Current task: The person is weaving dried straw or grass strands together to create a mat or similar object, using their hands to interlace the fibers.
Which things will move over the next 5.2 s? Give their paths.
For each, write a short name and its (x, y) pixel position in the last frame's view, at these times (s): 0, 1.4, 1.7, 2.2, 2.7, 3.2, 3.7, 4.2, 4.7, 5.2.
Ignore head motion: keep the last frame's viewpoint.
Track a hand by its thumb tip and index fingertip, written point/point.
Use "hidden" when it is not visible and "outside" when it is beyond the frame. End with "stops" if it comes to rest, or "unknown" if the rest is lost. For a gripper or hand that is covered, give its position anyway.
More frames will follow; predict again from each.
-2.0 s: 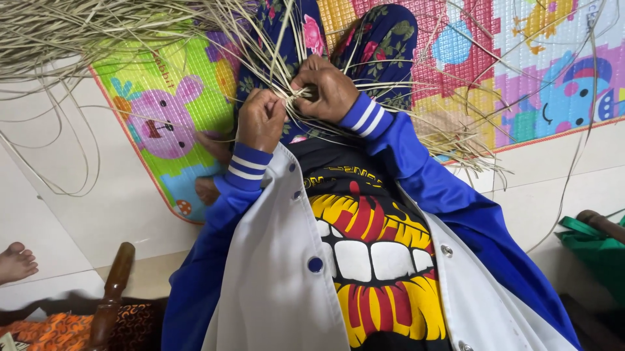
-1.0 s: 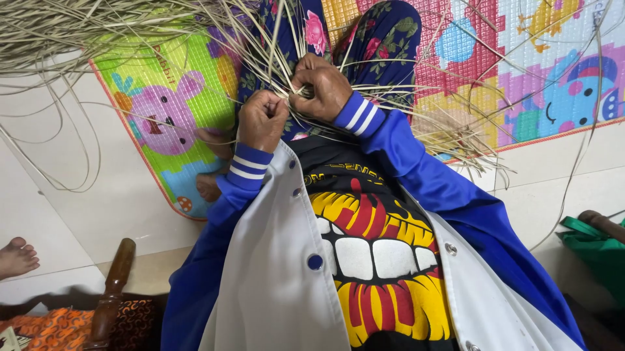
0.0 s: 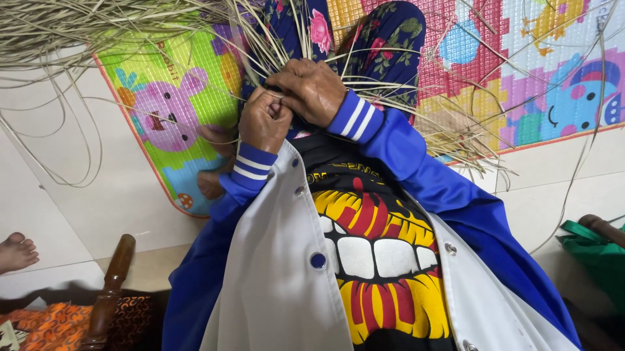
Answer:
partly woven straw bundle: (281, 94) (291, 89) (296, 88) (284, 88) (281, 81) (297, 91) (300, 90) (303, 88) (295, 82) (296, 85)
left hand: (283, 107)/(285, 104) (285, 100)/(286, 98) (292, 96)/(287, 91) (293, 99)/(291, 100) (287, 100)/(282, 105) (286, 90)/(286, 89) (291, 93)/(285, 91) (292, 93)/(287, 92) (296, 96)/(287, 99) (294, 93)/(284, 97)
right hand: (282, 98)/(273, 82) (293, 104)/(299, 102) (297, 101)/(306, 102) (285, 91)/(289, 92) (287, 78)/(294, 77) (303, 118)/(304, 113) (313, 105)/(315, 103) (309, 108)/(317, 104) (302, 83)/(311, 88) (302, 88)/(311, 76)

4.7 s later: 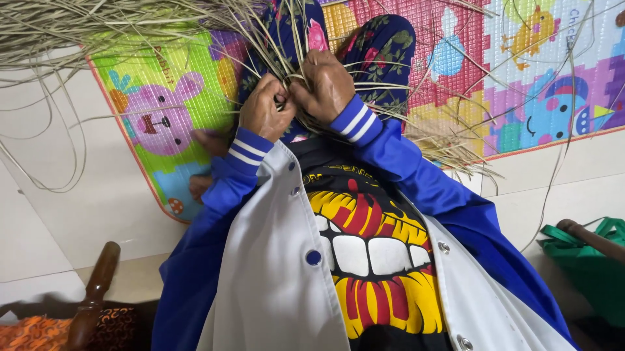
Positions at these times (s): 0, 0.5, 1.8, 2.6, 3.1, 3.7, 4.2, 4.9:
left hand: (290, 99)/(281, 102) (288, 96)/(279, 100) (282, 89)/(276, 98) (200, 29)/(204, 33) (264, 108)/(261, 99) (284, 83)/(283, 88) (286, 82)/(279, 87) (277, 85)/(274, 87)
right hand: (297, 86)/(306, 91) (297, 91)/(305, 81) outside (288, 102)/(299, 102) (286, 101)/(296, 101) (286, 97)/(295, 97) (290, 98)/(301, 98) (294, 100)/(300, 102)

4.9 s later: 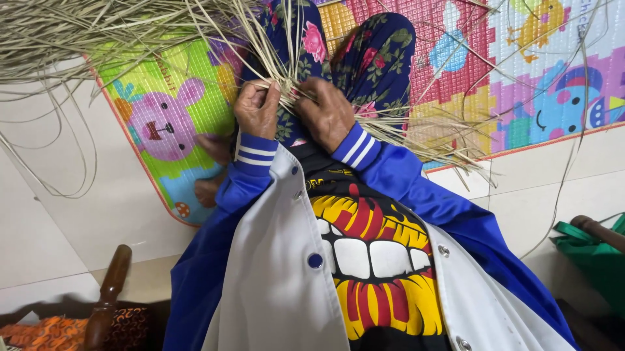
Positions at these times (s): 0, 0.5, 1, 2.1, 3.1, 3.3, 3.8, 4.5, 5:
left hand: (277, 87)/(274, 89) (282, 89)/(275, 86) (275, 62)/(293, 28) (261, 99)/(273, 68) (231, 96)/(265, 78) (269, 89)/(260, 86) (269, 86)/(264, 87) (261, 106)/(286, 51) (273, 53)/(301, 48)
right hand: (293, 102)/(299, 104) (312, 111)/(314, 96) (323, 98)/(315, 88) (303, 91)/(305, 95) (304, 94)/(306, 89) (304, 94)/(306, 90) (304, 93)/(306, 89) (304, 91)/(301, 82) (308, 87)/(307, 77)

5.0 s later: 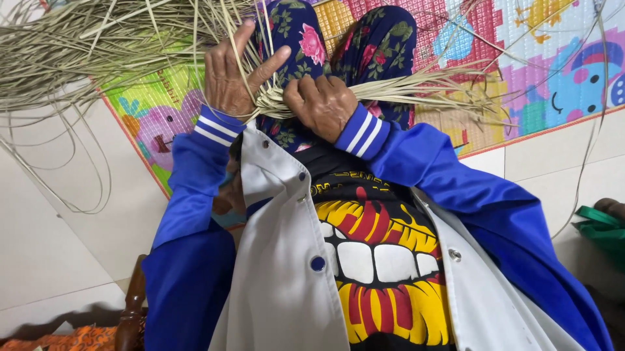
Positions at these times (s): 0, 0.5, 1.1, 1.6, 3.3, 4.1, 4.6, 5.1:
partly woven straw bundle: (270, 100) (287, 85) (283, 78) (278, 82) (295, 76) (289, 78) (279, 72) (272, 77)
left hand: (263, 55)/(289, 48) (156, 41)/(141, 33) (228, 100)/(230, 83) (257, 93)/(254, 84) (274, 72)/(279, 72) (277, 82)/(267, 79) (280, 80)/(269, 78) (257, 74)/(264, 90)
right hand: (298, 88)/(296, 78) (312, 79)/(315, 81) (308, 88)/(306, 80) (306, 91)/(302, 86) unknown

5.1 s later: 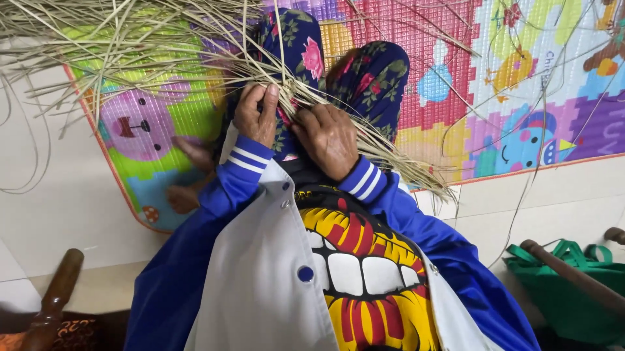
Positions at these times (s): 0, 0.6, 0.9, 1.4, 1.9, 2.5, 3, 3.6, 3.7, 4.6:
partly woven straw bundle: (287, 90) (285, 89) (282, 90) (282, 92) (284, 90) (283, 89) (283, 88) (287, 88) (287, 87) (288, 107)
left hand: (274, 84)/(274, 101) (270, 84)/(271, 102) (260, 85)/(270, 93) (272, 88)/(276, 97) (272, 86)/(277, 95) (271, 86)/(277, 96) (270, 85)/(276, 93) (270, 84)/(277, 96) (271, 84)/(277, 95) (286, 102)/(282, 114)
right hand: (291, 123)/(300, 114) (289, 122)/(298, 113) (285, 121)/(283, 108) (290, 128)/(285, 103) (295, 129)/(296, 102) (288, 128)/(285, 106) (285, 123)/(282, 105) (308, 124)/(298, 101) (310, 124)/(301, 103) (388, 191)/(388, 176)

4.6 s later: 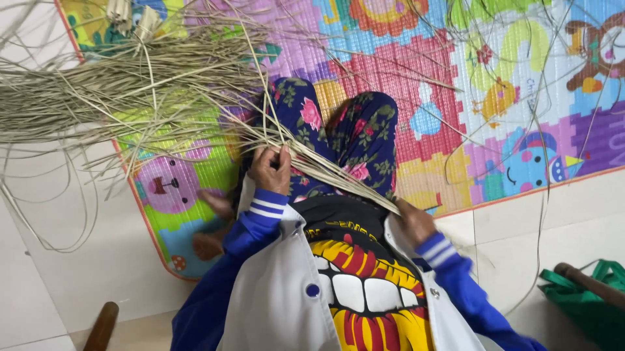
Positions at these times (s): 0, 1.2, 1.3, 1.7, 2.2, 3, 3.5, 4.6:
partly woven straw bundle: (291, 151) (306, 155) (306, 156) (302, 150) stops
single straw strand: hidden (361, 39) (360, 44) (369, 61) (435, 97) (399, 120) (434, 111) (438, 117)
left hand: (286, 147)/(283, 158) (298, 156)/(294, 157) (297, 156)/(294, 157) (286, 153)/(286, 147) (326, 71)/(331, 54) (353, 117)/(356, 116) (342, 111)/(344, 109) unknown
right hand: (393, 218)/(391, 204) (352, 46)/(356, 42) (355, 45)/(358, 47) (397, 58)/(398, 65) (499, 138)/(494, 136) (539, 157)/(536, 159) (511, 159)/(513, 154) (482, 125)/(478, 127)

